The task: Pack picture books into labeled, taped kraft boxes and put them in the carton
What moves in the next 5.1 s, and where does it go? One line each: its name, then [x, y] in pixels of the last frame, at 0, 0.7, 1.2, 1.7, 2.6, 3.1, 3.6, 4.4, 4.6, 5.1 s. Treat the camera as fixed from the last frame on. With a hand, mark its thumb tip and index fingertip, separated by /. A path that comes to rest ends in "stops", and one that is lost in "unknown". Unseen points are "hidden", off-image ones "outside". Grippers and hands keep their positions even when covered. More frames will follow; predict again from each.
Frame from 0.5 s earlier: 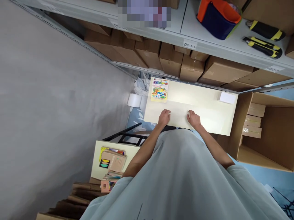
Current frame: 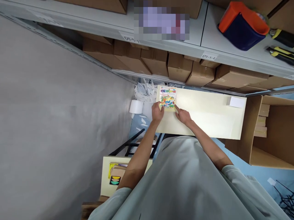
colorful picture book: [168, 98] [175, 96] [212, 114] [219, 124] [219, 119] [218, 119] [219, 119] [220, 120] [218, 118] [204, 118]
translucent wrapping sheet: [198, 119] [198, 119] [198, 119] [198, 119] [198, 119] [216, 121] [214, 121] [226, 124] [222, 119] [208, 119]
left hand: [162, 106]/[161, 102] [169, 93]/[170, 92] [209, 115]/[205, 113] [214, 123]/[214, 122] [213, 120]/[213, 118] [212, 120]/[212, 117] [212, 120]/[213, 118] [216, 122]/[217, 121] [217, 121]/[215, 121] [197, 118]/[198, 118]
right hand: [176, 113]/[175, 104] [176, 110]/[178, 105] [228, 117]/[220, 114] [230, 124]/[226, 123] [231, 121]/[228, 120] [229, 122]/[228, 122] [229, 121]/[227, 122] [226, 123]/[226, 122] [219, 125]/[218, 122] [213, 122]/[213, 119]

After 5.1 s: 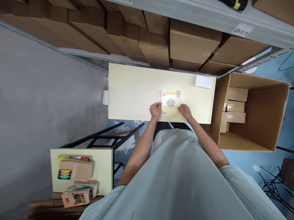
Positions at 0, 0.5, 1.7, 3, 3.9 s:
colorful picture book: [170, 103] [170, 104] [153, 99] [167, 104] [185, 105]
translucent wrapping sheet: [170, 103] [170, 104] [152, 98] [167, 104] [185, 105]
left hand: [160, 103]/[162, 104] [158, 104]/[160, 102] [153, 104]/[156, 104] [157, 107]/[159, 104] [179, 107]/[181, 107]
right hand: [178, 107]/[179, 105] [177, 106]/[177, 105] [148, 105]/[150, 104] [171, 107]/[175, 109] [183, 112]/[182, 109]

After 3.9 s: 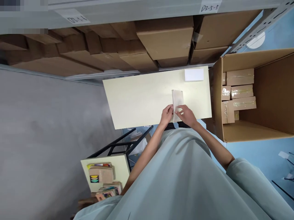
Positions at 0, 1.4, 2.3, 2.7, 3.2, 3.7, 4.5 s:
colorful picture book: [178, 104] [171, 107] stops
translucent wrapping sheet: [178, 104] [171, 107] [169, 107] [169, 107] [169, 107] [169, 107] [172, 104]
black and yellow utility knife: outside outside outside outside [169, 67] [169, 107] [164, 102]
left hand: [173, 106]/[176, 106] [163, 104]/[164, 100] [143, 7]/outside [152, 30]/[155, 19] [160, 92]/[162, 89] [164, 114]/[165, 110] [158, 97]/[158, 98]
right hand: [176, 111]/[176, 108] [174, 105]/[176, 100] outside outside [172, 74]/[172, 71] [171, 111]/[171, 110] [164, 107]/[164, 102]

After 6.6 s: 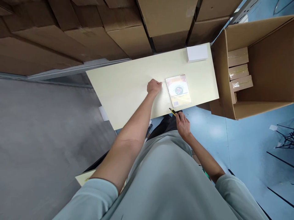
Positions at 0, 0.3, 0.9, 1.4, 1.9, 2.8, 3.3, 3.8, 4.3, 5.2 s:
colorful picture book: [178, 91] [178, 91] [178, 91] [178, 91] [178, 91] [179, 87] [180, 89] [189, 84] [160, 78] [78, 87]
translucent wrapping sheet: [177, 91] [177, 91] [182, 92] [182, 92] [182, 92] [179, 87] [181, 89] [190, 83] [155, 79] [67, 88]
black and yellow utility knife: [174, 113] [175, 115] [191, 89] outside outside outside stops
left hand: [160, 83]/[159, 85] [160, 83]/[159, 84] [178, 79]/[181, 75] outside outside [170, 98]/[171, 97] [176, 101]/[174, 97] [179, 101]/[176, 94] [138, 85]/[152, 84] [115, 110]/[112, 93]
right hand: [178, 119]/[175, 114] [180, 121]/[176, 116] [196, 95]/[191, 89] outside outside [189, 91]/[189, 88] [185, 88]/[188, 88] [192, 81]/[194, 82] [171, 77]/[171, 75] [62, 107]/[91, 99]

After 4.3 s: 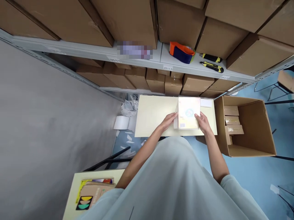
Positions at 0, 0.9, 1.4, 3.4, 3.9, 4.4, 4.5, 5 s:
colorful picture book: [189, 113] [158, 109] [156, 120] [146, 107] stops
translucent wrapping sheet: [188, 113] [158, 109] [157, 120] [146, 107] stops
left hand: [178, 113]/[180, 114] [163, 122]/[165, 114] [151, 115]/[155, 114] [139, 110]/[139, 106] [138, 116]/[138, 111] [126, 161]/[121, 152] [121, 176]/[114, 165] outside
right hand: [195, 114]/[193, 113] [155, 115]/[158, 114] [164, 116]/[162, 120] [154, 107]/[155, 105] [161, 110]/[161, 109] [140, 143]/[139, 139] [134, 156]/[133, 150] outside

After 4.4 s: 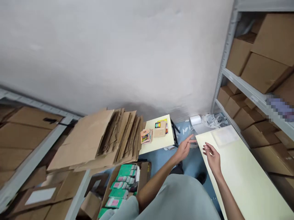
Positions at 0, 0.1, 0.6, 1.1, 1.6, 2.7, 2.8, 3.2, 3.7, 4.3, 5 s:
folding kraft box: [83, 139] [83, 139] [83, 139] [83, 139] [81, 145] [177, 126] [194, 134] [249, 179] [260, 194] [250, 187] [249, 189]
left hand: [191, 141]/[194, 135] [184, 142]/[186, 134] [115, 152]/[121, 143] [65, 172]/[72, 165] [71, 170]/[77, 170] [159, 140]/[162, 137] [177, 141]/[178, 138] [229, 160]/[226, 155] [231, 150]/[232, 150] [236, 153]/[237, 151] [238, 171]/[236, 163]
right hand: [205, 146]/[204, 143] [197, 146]/[196, 143] [131, 145]/[138, 141] [84, 151]/[97, 147] [79, 152]/[93, 147] [204, 158]/[210, 156] [235, 174]/[240, 172] outside outside outside outside

